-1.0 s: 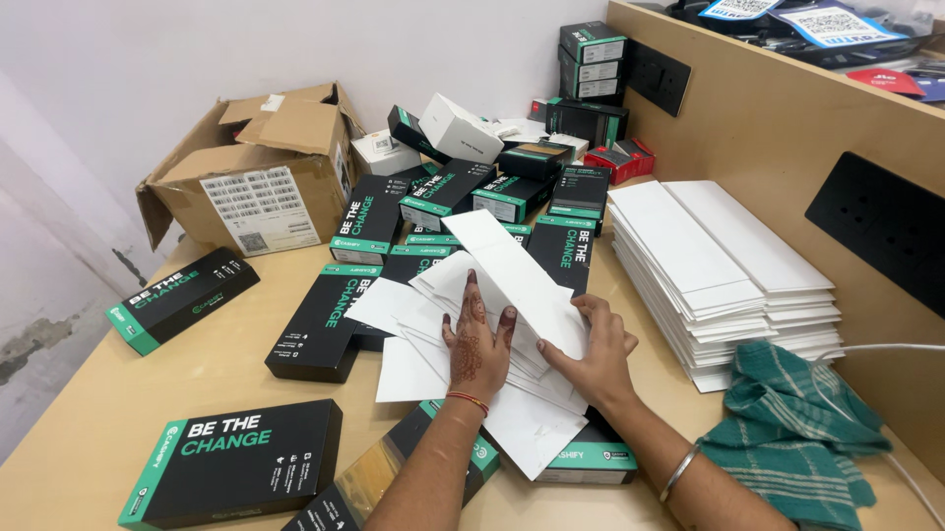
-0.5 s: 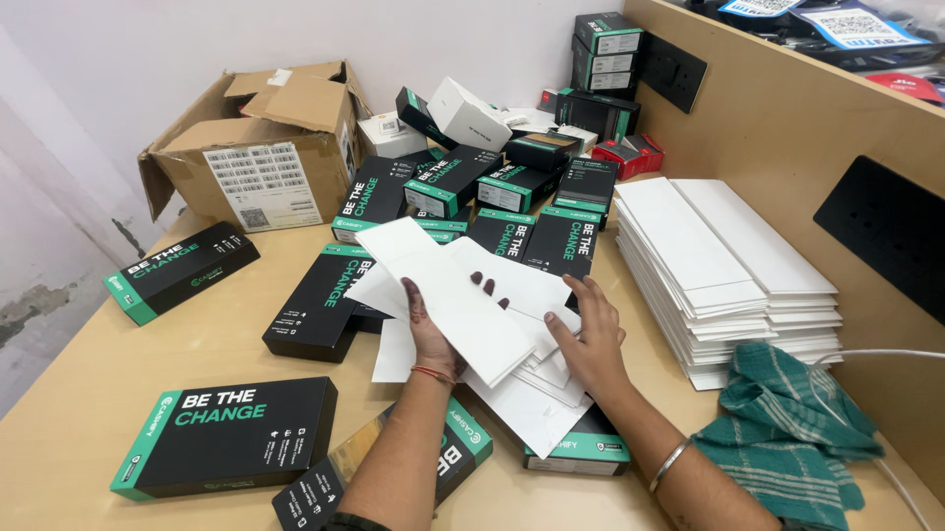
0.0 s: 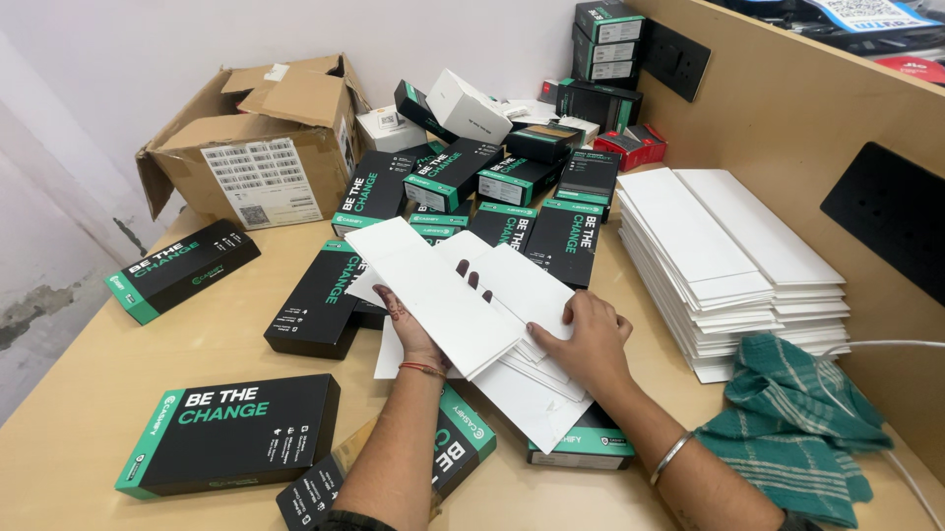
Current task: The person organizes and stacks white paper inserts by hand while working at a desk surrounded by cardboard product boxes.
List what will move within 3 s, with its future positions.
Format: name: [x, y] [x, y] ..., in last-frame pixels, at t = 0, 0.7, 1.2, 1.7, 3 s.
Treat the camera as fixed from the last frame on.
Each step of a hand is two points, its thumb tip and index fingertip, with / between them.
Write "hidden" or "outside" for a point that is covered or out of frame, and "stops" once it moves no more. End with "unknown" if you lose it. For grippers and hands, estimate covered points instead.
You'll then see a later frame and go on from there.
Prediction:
white paper insert: [433, 295] [419, 287] [417, 303] [413, 301] [536, 258]
white paper insert: [529, 292] [484, 299] [421, 298] [418, 298] hidden
white paper insert: hidden hidden [497, 295] [518, 285] [539, 254]
left hand: [371, 290]/[419, 256] [392, 291]/[427, 265] [362, 287]/[400, 259] [370, 282]/[413, 263] [445, 276]/[498, 263]
right hand: [532, 332]/[566, 322] [479, 346]/[517, 323] [512, 335]/[541, 308] [540, 310]/[575, 277] [555, 326]/[569, 271]

